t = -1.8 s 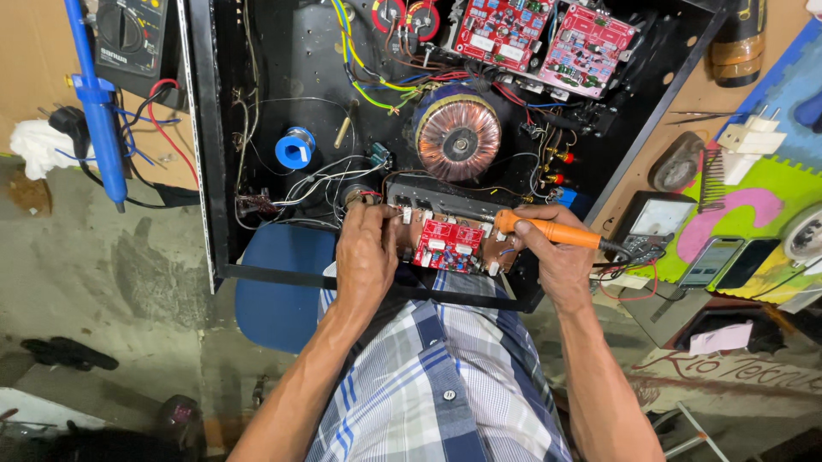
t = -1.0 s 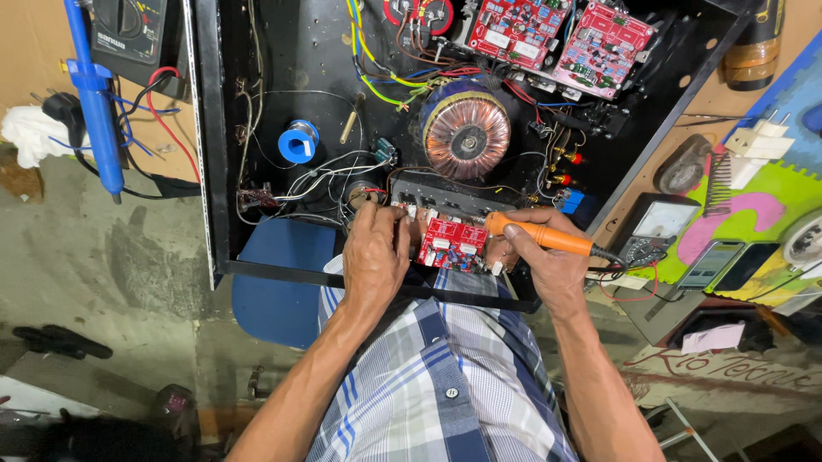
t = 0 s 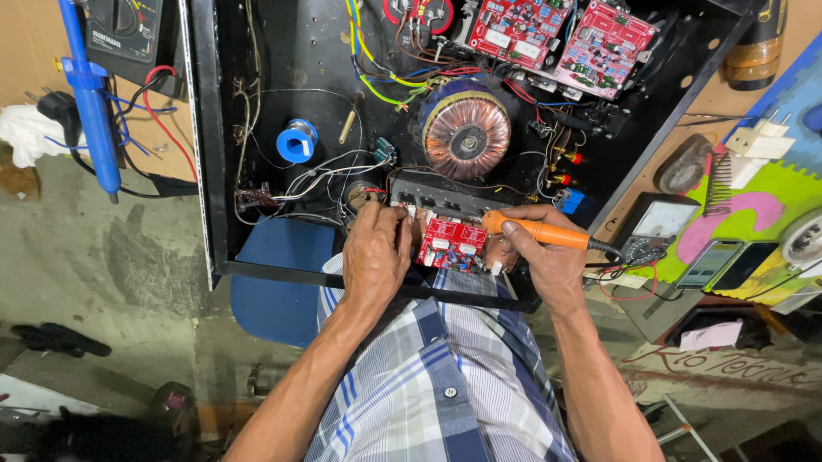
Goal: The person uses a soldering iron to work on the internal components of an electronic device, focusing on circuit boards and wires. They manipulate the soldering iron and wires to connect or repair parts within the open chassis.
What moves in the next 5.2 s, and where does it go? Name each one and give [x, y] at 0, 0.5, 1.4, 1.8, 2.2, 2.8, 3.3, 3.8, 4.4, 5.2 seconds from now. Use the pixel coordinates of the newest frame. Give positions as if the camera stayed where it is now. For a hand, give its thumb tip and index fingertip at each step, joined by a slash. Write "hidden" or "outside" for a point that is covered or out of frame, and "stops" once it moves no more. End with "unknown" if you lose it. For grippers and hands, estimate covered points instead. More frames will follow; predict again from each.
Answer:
orange soldering iron: [516, 227] [517, 226] [517, 226] [516, 227] [518, 227] [536, 229] [502, 270] [617, 243] [615, 256] [609, 268]
left hand: [408, 221]/[403, 219] [409, 221]/[404, 218] [408, 219]/[404, 217] [408, 220]/[403, 218] [404, 218]/[402, 216] [414, 226]/[411, 221] [461, 281]/[460, 275] [450, 245]/[445, 243] [477, 237]/[473, 239] [493, 237]/[490, 237]
right hand: [502, 227]/[505, 214] [505, 224]/[507, 211] [502, 223]/[505, 211] [506, 221]/[507, 208] [503, 222]/[506, 210] [517, 230]/[522, 208] [480, 274]/[490, 260] [609, 246]/[617, 223] [600, 245]/[609, 234] [598, 254]/[604, 248]

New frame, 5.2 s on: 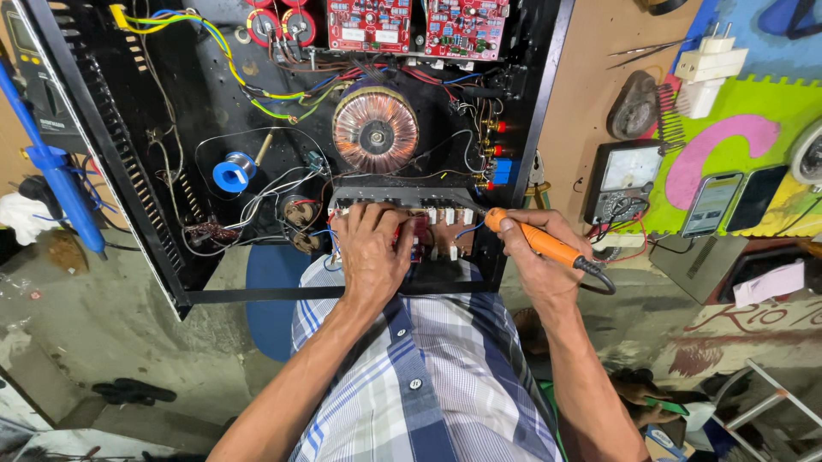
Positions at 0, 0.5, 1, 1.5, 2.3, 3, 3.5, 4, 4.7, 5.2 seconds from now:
orange soldering iron: [518, 230] [528, 232] [518, 234] [498, 230] [497, 229] [498, 229] [498, 229] [511, 227] [503, 230] [503, 233]
left hand: [410, 222]/[405, 223] [411, 220]/[405, 220] [401, 217]/[397, 217] [398, 218]/[393, 218] [397, 219]/[392, 219] [399, 219]/[395, 219] [394, 217]/[392, 219] [404, 221]/[398, 219] stops
right hand: [504, 217]/[510, 211] [513, 223]/[520, 214] [501, 225]/[508, 214] [481, 224]/[487, 215] [481, 223]/[485, 214] [484, 223]/[487, 213] [484, 223]/[487, 215] [496, 221]/[500, 208] [489, 224]/[493, 210] [488, 228]/[495, 211]

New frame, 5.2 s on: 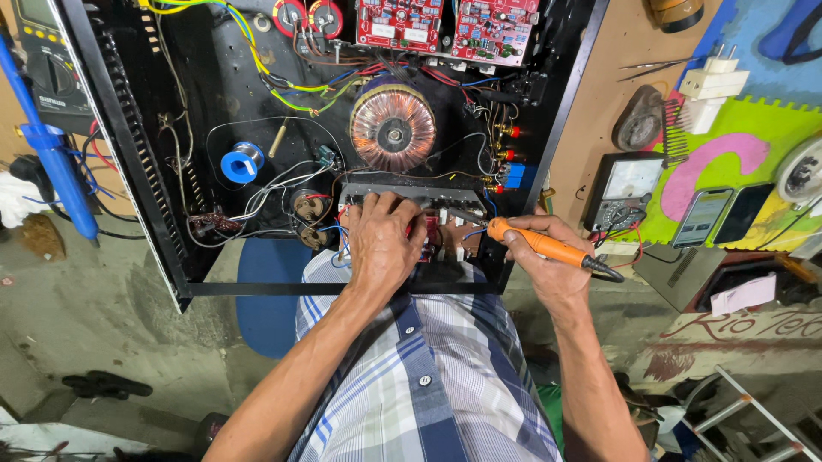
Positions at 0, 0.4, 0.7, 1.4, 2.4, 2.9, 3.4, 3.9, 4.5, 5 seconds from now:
orange soldering iron: [520, 237] [517, 243] [517, 245] [519, 246] [532, 240] [529, 243] [529, 244] [530, 244] [530, 244] [538, 243]
left hand: [424, 220]/[417, 218] [423, 220]/[417, 218] [419, 219]/[414, 219] [414, 214]/[411, 215] [429, 219]/[424, 216] [431, 215]/[425, 216] [433, 214]/[427, 216] [433, 216]/[426, 215] [433, 216]/[426, 215] [440, 215]/[434, 213]
right hand: [506, 232]/[513, 216] [504, 243]/[507, 230] [504, 247]/[506, 233] [506, 249]/[509, 236] [516, 236]/[526, 218] [514, 240]/[522, 229] [511, 239]/[519, 226] [513, 239]/[522, 227] [514, 242]/[522, 228] [524, 241]/[532, 228]

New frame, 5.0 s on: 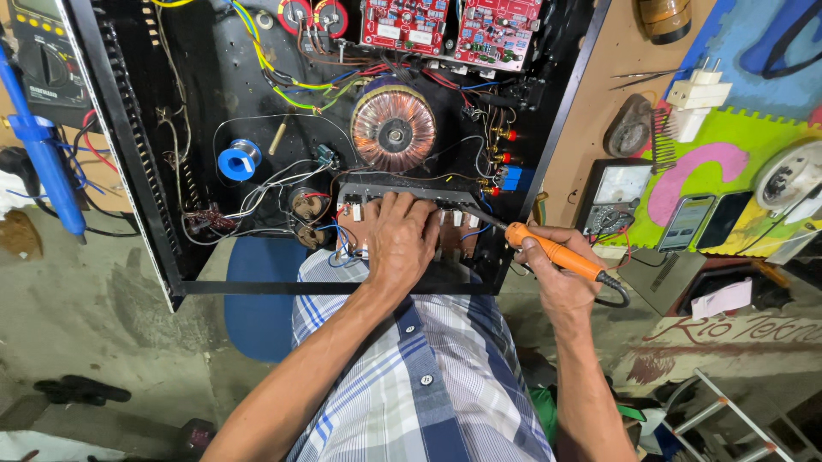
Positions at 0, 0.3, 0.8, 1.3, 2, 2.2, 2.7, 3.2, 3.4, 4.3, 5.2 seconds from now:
left hand: [441, 213]/[435, 212] [442, 213]/[435, 213] [452, 210]/[446, 209] [443, 213]/[436, 212] [446, 215]/[441, 214] [443, 215]/[437, 214] [440, 212]/[436, 212] [441, 212]/[437, 212] [441, 213]/[437, 212] [447, 210]/[443, 210] [429, 201]/[427, 202]
right hand: [523, 241]/[532, 228] [524, 241]/[531, 229] [528, 246]/[539, 234] [535, 253]/[547, 239] [530, 237]/[531, 238] [528, 233]/[531, 235] [519, 233]/[521, 234] [517, 232]/[520, 233] [518, 234]/[525, 235] [528, 235]/[530, 234] [540, 248]/[548, 238]

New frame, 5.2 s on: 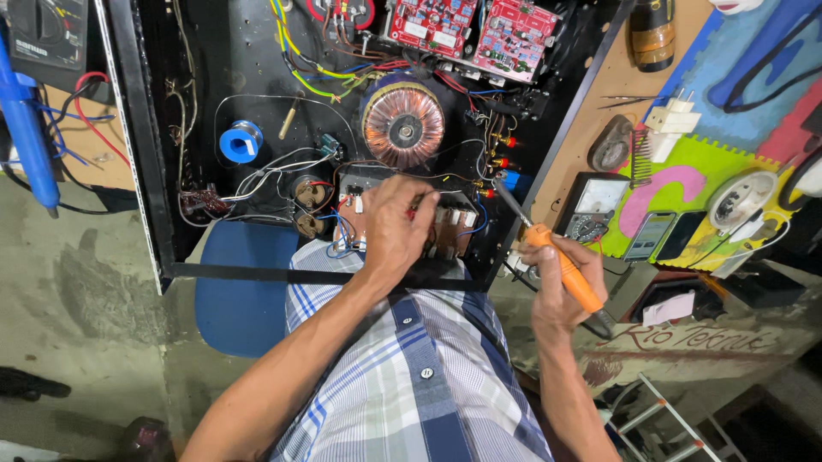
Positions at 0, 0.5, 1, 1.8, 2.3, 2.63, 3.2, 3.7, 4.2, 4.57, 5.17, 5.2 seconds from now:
orange soldering iron: [551, 253] [492, 249] [530, 227] [562, 177] [557, 175] [558, 175] [559, 173] [559, 173] [557, 173] [557, 174] [545, 182] [541, 182]
left hand: [439, 199]/[436, 199] [444, 244]/[443, 245] [465, 221]/[462, 218] [485, 126]/[477, 122] [479, 123]/[471, 118] [478, 124]/[468, 118] [489, 114]/[479, 110] [488, 114]/[477, 110] [464, 91]/[455, 88] [462, 94]/[455, 91] [503, 191]/[506, 187] [503, 192]/[505, 188]
right hand: [544, 248]/[551, 240] [473, 248]/[482, 235] [511, 226]/[525, 213] [523, 186]/[566, 165] [516, 187]/[558, 167] [517, 186]/[559, 166] [518, 184]/[559, 163] [519, 183]/[560, 162] [519, 183]/[558, 161] [518, 183]/[555, 162] [520, 189]/[541, 172] [518, 189]/[538, 174]

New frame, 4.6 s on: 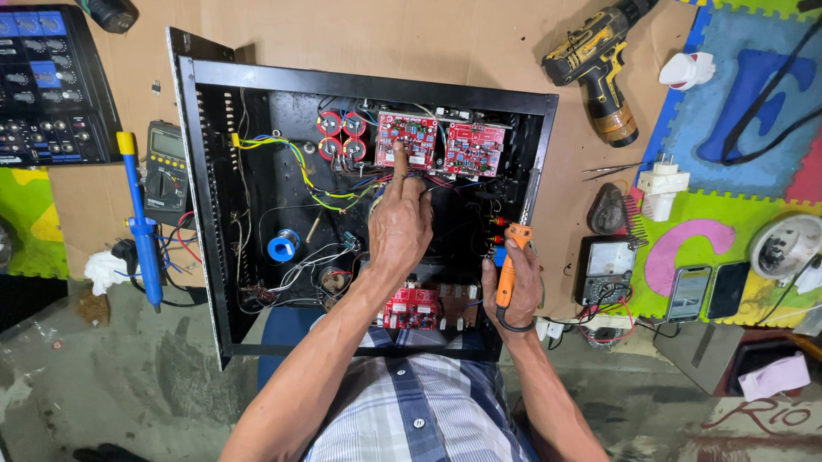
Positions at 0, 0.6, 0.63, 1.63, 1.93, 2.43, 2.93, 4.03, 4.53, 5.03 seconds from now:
orange soldering iron: [515, 249] [496, 259] [494, 259] [431, 276] [409, 234] [368, 185] [369, 183] [366, 183] [364, 183] [374, 183]
short thin wire piece: hidden [472, 261] [471, 261] [401, 293] [305, 181] [311, 141] stops
left hand: [425, 197]/[420, 195] [467, 268]/[470, 265] [466, 269]/[468, 266] [397, 296]/[396, 287] [300, 198]/[300, 194] [310, 151]/[310, 150] [312, 149]/[312, 146] [312, 149]/[312, 145] [311, 148]/[311, 145] [303, 145]/[305, 142]
right hand: [486, 259]/[509, 240] [479, 265]/[490, 252] [478, 266]/[488, 253] [412, 287]/[422, 277] [401, 245]/[406, 226] [365, 194]/[370, 177] [367, 194]/[372, 175] [363, 197]/[363, 175] [362, 197]/[359, 175] [371, 196]/[373, 176]

